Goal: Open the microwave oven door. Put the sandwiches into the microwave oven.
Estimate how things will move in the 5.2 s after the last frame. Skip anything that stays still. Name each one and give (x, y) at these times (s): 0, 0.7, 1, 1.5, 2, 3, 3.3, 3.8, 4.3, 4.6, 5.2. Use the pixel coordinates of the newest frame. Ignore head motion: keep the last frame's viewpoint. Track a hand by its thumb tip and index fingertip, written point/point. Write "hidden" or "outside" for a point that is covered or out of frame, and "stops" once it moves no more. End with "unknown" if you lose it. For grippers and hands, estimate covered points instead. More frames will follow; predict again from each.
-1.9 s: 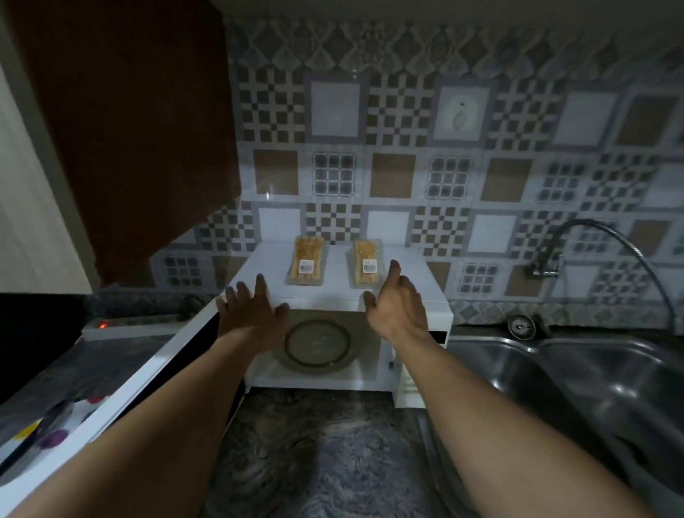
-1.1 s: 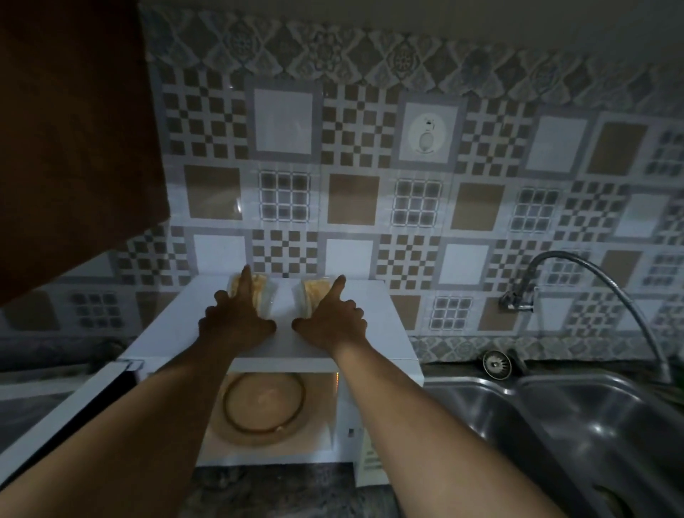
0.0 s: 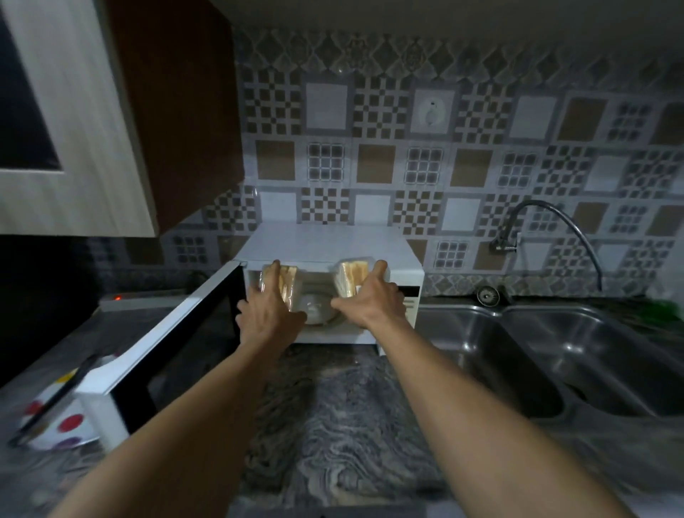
clear plastic sandwich container: (281, 286) (285, 383) (279, 385) (272, 387) stops
clear plastic sandwich container: (354, 278) (345, 382) (349, 386) (347, 386) (351, 392) (351, 393) (352, 383) (351, 361) (351, 363) (351, 375) (353, 389)
triangular sandwich: (282, 285) (285, 383) (281, 383) (273, 385) stops
triangular sandwich: (354, 277) (346, 382) (348, 388) (348, 392) (348, 392) (348, 392) (348, 392) (351, 380) (352, 380) (367, 378) (395, 362)
left hand: (307, 313)/(276, 260) (297, 409)/(276, 363) (299, 403)/(273, 360) (302, 400)/(266, 366) (327, 434)/(335, 430) (335, 427)/(336, 434) (333, 376)/(329, 341) (342, 340)/(340, 328) (340, 343)/(338, 325) (341, 350)/(338, 329) (337, 404)/(343, 363)
right hand: (329, 303)/(372, 271) (326, 399)/(363, 374) (329, 408)/(363, 383) (326, 406)/(370, 368) (359, 424)/(360, 428) (368, 408)/(357, 399) (370, 373)/(361, 365) (343, 383)/(359, 384) (345, 385)/(360, 384) (357, 385)/(373, 386) (391, 367)/(403, 369)

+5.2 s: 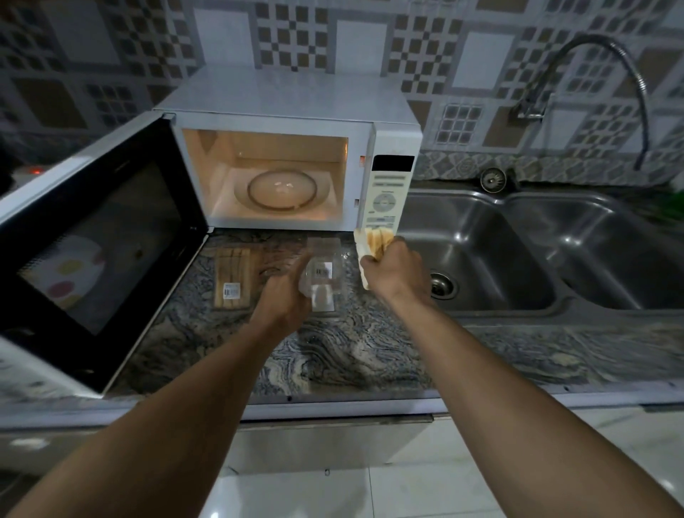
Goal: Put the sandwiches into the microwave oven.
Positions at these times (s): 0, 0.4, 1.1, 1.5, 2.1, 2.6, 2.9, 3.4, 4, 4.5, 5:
clear plastic sandwich container: (232, 278) (232, 278) (232, 278) (232, 278) (232, 278) (232, 278) (232, 278) (232, 278) (236, 272) (233, 267) (235, 259)
triangular sandwich: (374, 249) (353, 221) (311, 184) (304, 184) stops
left hand: (302, 295)/(311, 249) (288, 288)/(291, 261) (298, 256)/(296, 242) (299, 256)/(295, 242) (298, 255)/(294, 244) (287, 305)/(289, 276) (253, 334)/(258, 334) (209, 306)/(214, 297) (218, 311)/(214, 297) (207, 302)/(217, 297) (207, 239)/(212, 225)
right hand: (368, 254)/(383, 257) (348, 226)/(364, 226) (297, 183)/(307, 191) (291, 182)/(302, 177) (304, 189)/(308, 181) (283, 223)/(285, 220) (255, 269)/(260, 255) (241, 302)/(245, 274) (245, 302)/(241, 299) (236, 272)/(230, 262) (246, 240)/(250, 228)

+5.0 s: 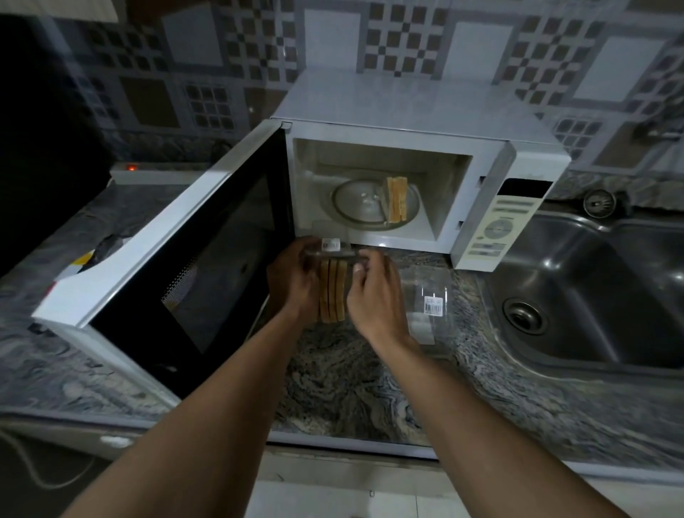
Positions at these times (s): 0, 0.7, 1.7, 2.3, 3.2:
clear plastic sandwich container: (333, 280) (329, 259) (318, 276) (310, 288) (310, 288)
triangular sandwich: (333, 290) (329, 273) (376, 271) (405, 205) (364, 188)
left hand: (312, 258)/(317, 243) (302, 239)/(307, 224) (308, 275)/(312, 246) (371, 293)/(381, 281) (382, 291)/(384, 269)
right hand: (358, 264)/(359, 250) (343, 285)/(346, 277) (362, 278)/(393, 277) (385, 217)/(406, 215) (354, 194)/(359, 187)

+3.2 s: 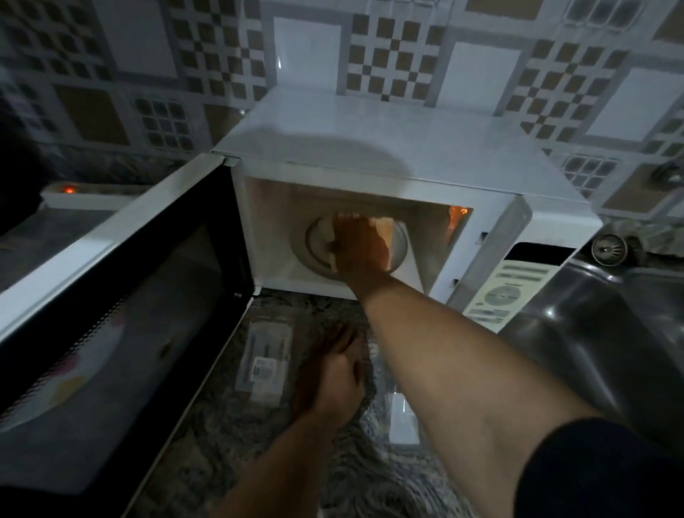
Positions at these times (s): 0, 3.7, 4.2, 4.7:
clear plastic sandwich container: (267, 360) (285, 373) (285, 387) (285, 387)
triangular sandwich: (338, 237) (347, 247) stops
left hand: (358, 363)/(362, 333) (254, 410)/(263, 408) (236, 413)/(240, 417) (382, 393)/(367, 381)
right hand: (326, 243)/(334, 233) (299, 420)/(300, 414) (303, 414)/(318, 427) (413, 397)/(436, 357)

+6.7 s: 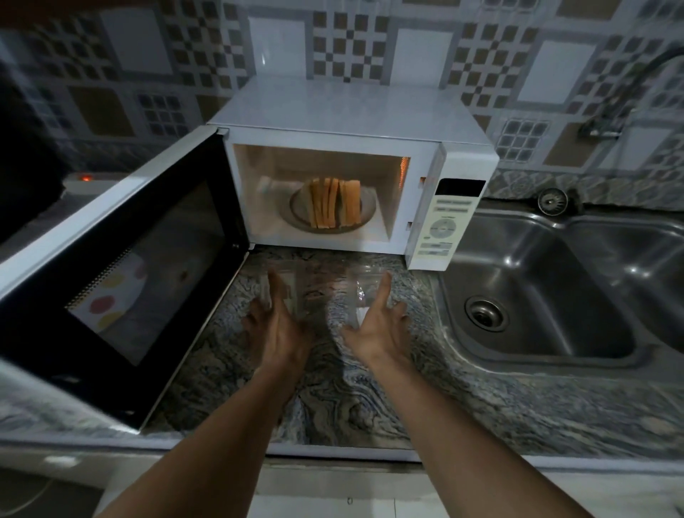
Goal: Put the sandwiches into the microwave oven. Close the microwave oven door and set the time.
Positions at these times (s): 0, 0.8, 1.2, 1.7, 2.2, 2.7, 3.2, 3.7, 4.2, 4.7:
clear plastic sandwich container: (280, 294) (272, 194) (282, 96) (306, 85) (311, 78) (305, 85) stops
clear plastic sandwich container: (367, 296) (379, 213) (389, 109) (384, 87) (379, 80) (383, 91) stops
white microwave door with dark window: (134, 269) (134, 269) (134, 269) (134, 269) (134, 269) (134, 269) (148, 287) (117, 293) (142, 302) (229, 277)
left hand: (316, 316)/(267, 270) (297, 239)/(238, 151) (320, 133)/(255, 34) (325, 108)/(283, 39) (333, 103)/(292, 36) (319, 95)/(272, 32) (164, 159)/(176, 168) (125, 166)/(148, 181) (153, 170)/(176, 177) (240, 172)/(246, 162)
right hand: (340, 327)/(389, 269) (347, 254)/(429, 173) (356, 141)/(438, 62) (359, 106)/(415, 50) (355, 96)/(408, 44) (354, 89)/(406, 38) (225, 166)/(279, 125) (82, 224)/(143, 218) (99, 252)/(157, 236) (261, 241)/(283, 205)

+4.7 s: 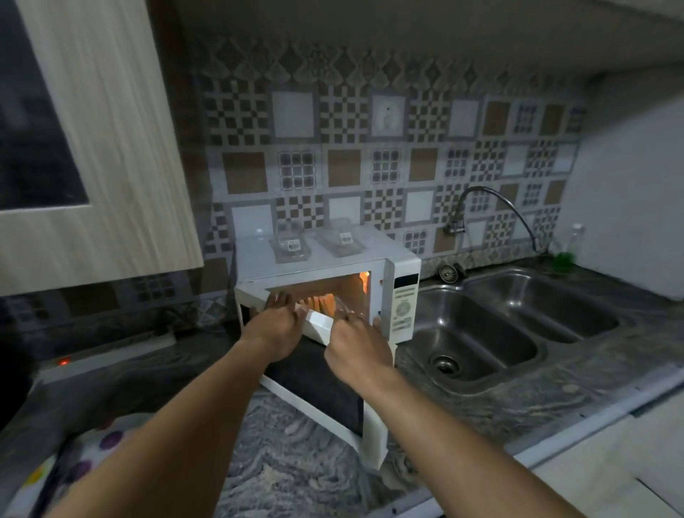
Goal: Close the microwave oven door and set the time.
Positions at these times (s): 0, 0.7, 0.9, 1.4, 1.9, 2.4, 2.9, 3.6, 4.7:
white microwave door with dark window: (310, 374) (323, 329) (321, 321) (320, 317) (324, 312) stops
left hand: (301, 304)/(289, 298) (336, 281)/(306, 268) (335, 274)/(304, 260) (330, 274)/(310, 276) (329, 269)/(311, 262) (328, 263)/(312, 257) (378, 335)/(350, 322) (394, 367)/(372, 353) (388, 370)/(365, 356)
right hand: (340, 337)/(339, 315) (362, 283)/(366, 268) (374, 287)/(368, 262) (365, 274)/(364, 264) (361, 266)/(365, 264) (363, 264)/(365, 263) (404, 299)/(415, 263) (407, 305)/(411, 295) (407, 343)/(420, 316)

